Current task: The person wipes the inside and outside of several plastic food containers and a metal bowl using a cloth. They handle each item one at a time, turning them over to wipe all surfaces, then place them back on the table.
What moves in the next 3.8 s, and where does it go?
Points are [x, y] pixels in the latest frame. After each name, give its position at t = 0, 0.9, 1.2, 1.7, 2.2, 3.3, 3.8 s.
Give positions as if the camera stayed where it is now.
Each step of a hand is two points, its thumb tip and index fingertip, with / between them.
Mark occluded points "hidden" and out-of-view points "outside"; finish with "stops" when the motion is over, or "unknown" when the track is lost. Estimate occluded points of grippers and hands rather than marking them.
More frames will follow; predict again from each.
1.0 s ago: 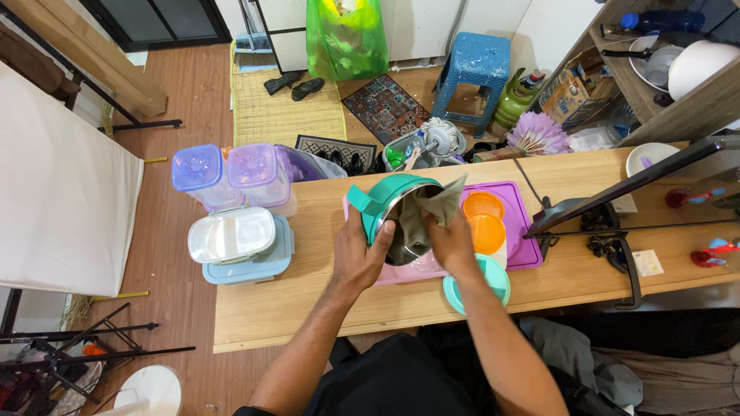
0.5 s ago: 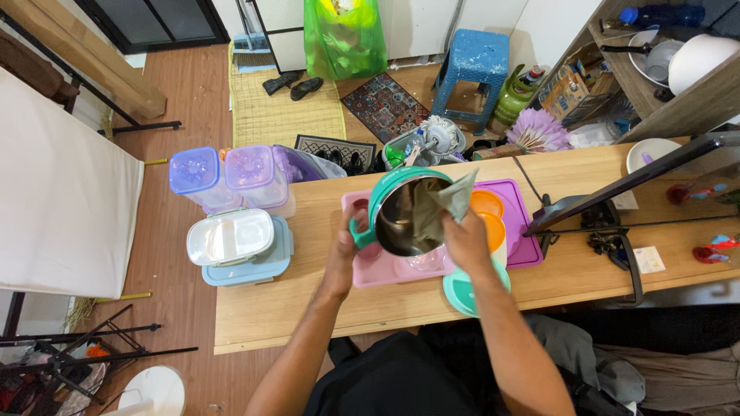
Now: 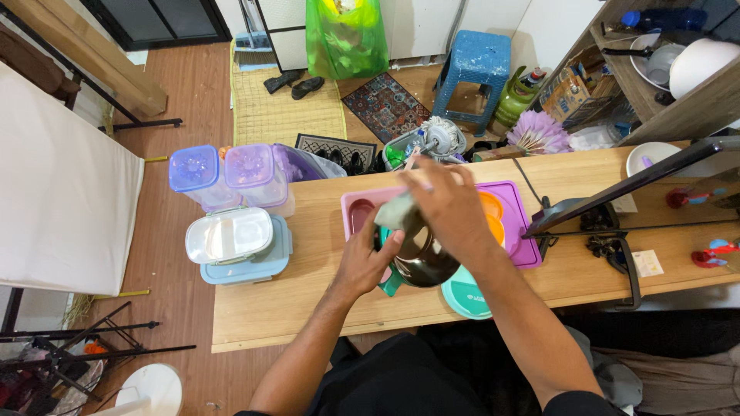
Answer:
teal bowl with steel interior: [419, 251] [420, 214] [425, 239] [437, 225] [447, 214] [444, 197] [445, 196]
olive gray cloth: [399, 209] [434, 230] [446, 207] [458, 193] [466, 231] [482, 282] [499, 278]
round mint green lid: [473, 290] [473, 290] [473, 290] [473, 290] [473, 290] [481, 277] [488, 274]
left hand: [400, 233]/[384, 202] [415, 246]/[376, 209] [422, 241]/[387, 207] [426, 231]/[406, 199] [433, 223]/[406, 198] [426, 200]/[408, 195] [424, 199]/[412, 195]
right hand: [423, 199]/[403, 171] [415, 240]/[420, 222] [456, 220]/[452, 190] [458, 203]/[462, 168] [471, 243]/[497, 207] [464, 310]/[490, 249] [480, 303]/[510, 248]

